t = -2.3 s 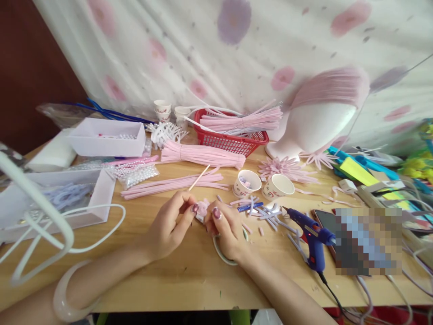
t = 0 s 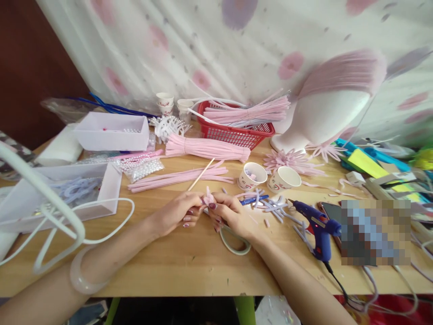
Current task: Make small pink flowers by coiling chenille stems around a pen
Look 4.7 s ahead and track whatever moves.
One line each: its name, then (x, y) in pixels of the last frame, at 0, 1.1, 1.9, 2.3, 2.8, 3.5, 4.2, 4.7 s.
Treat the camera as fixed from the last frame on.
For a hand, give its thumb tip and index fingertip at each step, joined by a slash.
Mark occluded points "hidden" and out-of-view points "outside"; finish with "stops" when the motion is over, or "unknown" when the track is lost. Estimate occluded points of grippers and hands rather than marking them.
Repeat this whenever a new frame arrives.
small pink chenille flower: (208, 200) (208, 205) (210, 200) (210, 208) (210, 205) (208, 205) (209, 203) (209, 189)
left hand: (205, 205)/(198, 209) (208, 202)/(209, 215) (209, 198)/(206, 213) (212, 202)/(208, 202) (213, 204)/(209, 203) (211, 203)/(207, 207) (212, 200)/(209, 203) (210, 198)/(210, 197)
right hand: (208, 205)/(211, 215) (214, 194)/(217, 215) (209, 203)/(208, 217) (210, 210)/(212, 222) (212, 205)/(219, 217) (211, 207)/(211, 219) (213, 204)/(216, 218) (213, 191)/(219, 206)

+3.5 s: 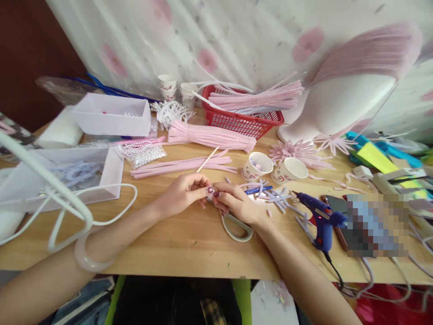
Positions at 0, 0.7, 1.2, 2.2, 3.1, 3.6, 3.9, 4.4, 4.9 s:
small pink chenille flower: (212, 192) (213, 191) (214, 177) (215, 182) (214, 183) (213, 186) (212, 189) stops
left hand: (216, 191)/(211, 195) (217, 188)/(213, 191) (215, 185)/(214, 185) (208, 187)/(211, 191) (208, 189)/(205, 199) (208, 190)/(204, 201) (212, 190)/(207, 196) (207, 192)/(198, 198) (205, 193)/(198, 197)
right hand: (215, 195)/(215, 206) (217, 192)/(220, 206) (218, 179)/(224, 194) (218, 188)/(224, 197) (213, 190)/(215, 197) (213, 193)/(218, 200) (214, 195)/(222, 203) stops

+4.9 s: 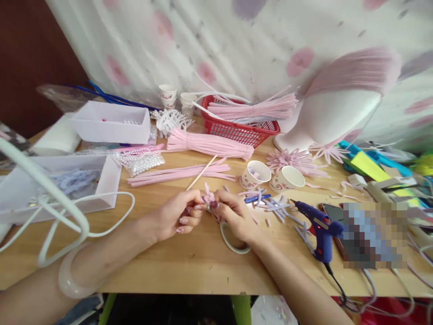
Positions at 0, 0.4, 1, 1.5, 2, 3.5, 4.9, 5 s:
small pink chenille flower: (208, 198) (212, 197) (212, 204) (215, 195) (214, 190) (213, 195) stops
left hand: (204, 202)/(196, 207) (209, 204)/(212, 215) (212, 206)/(203, 220) (215, 194)/(205, 213) (211, 186)/(210, 202) (209, 185)/(207, 202) (213, 190)/(213, 203) (216, 191)/(213, 201)
right hand: (213, 205)/(221, 216) (215, 199)/(219, 210) (215, 193)/(219, 214) (222, 190)/(217, 211) (220, 190)/(218, 209) (219, 190)/(219, 208) (221, 189)/(220, 202) (219, 190)/(219, 204)

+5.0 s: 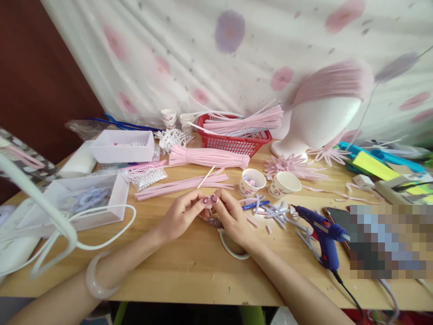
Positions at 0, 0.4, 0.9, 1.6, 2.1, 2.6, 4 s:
small pink chenille flower: (209, 202) (211, 200) (210, 200) (210, 206) (211, 201) (215, 209) (208, 204)
left hand: (210, 199)/(209, 209) (213, 198)/(209, 211) (210, 198)/(209, 211) (205, 209)/(207, 217) (207, 206)/(212, 198) (216, 210)/(218, 207) (213, 205)/(212, 205)
right hand: (213, 198)/(214, 211) (213, 198)/(213, 212) (218, 200)/(216, 217) (214, 208)/(222, 220) (215, 204)/(218, 218) (205, 210)/(197, 211) (214, 203)/(205, 196)

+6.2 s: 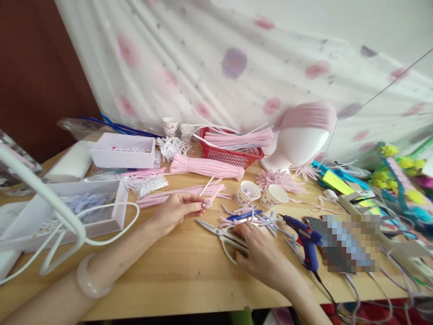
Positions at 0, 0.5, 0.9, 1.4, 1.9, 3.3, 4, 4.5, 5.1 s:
small pink chenille flower: (207, 204) (201, 194) (206, 203) (205, 203) (208, 210) (263, 246) (251, 234) (233, 259) (224, 259)
scissors with pale handles: (225, 236) (245, 234) (224, 227) (220, 223) (225, 238) (224, 248) stops
left hand: (207, 206)/(207, 201) (203, 199)/(203, 192) (209, 203)/(206, 202) (205, 204)/(205, 203) (207, 209)/(210, 214) (274, 254)/(241, 235) (254, 234)/(236, 226) (235, 264)/(235, 246) (221, 257)/(228, 250)
right hand: (242, 249)/(234, 239) (241, 255)/(249, 246) (219, 242)/(219, 234) (211, 232)/(217, 231) (215, 251)/(227, 245) (268, 241)/(256, 256) (263, 229)/(251, 251) (238, 252)/(234, 270) (232, 254)/(227, 273)

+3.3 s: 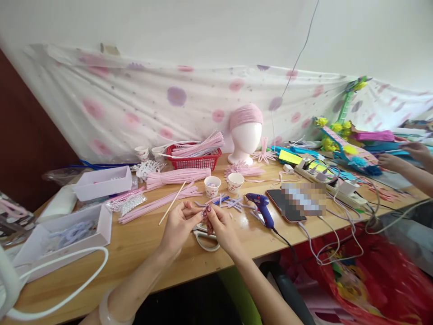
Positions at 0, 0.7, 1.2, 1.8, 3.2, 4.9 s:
small pink chenille flower: (206, 210) (204, 209) (190, 227) (183, 229) hidden hidden
left hand: (208, 211)/(191, 209) (203, 207)/(194, 207) (189, 229)/(191, 219) (179, 227)/(187, 224) (159, 216)/(160, 219) unknown
right hand: (207, 206)/(207, 221) (210, 202)/(209, 221) (191, 221)/(193, 236) (187, 224)/(187, 238) (227, 193)/(237, 211) (216, 204)/(212, 203)

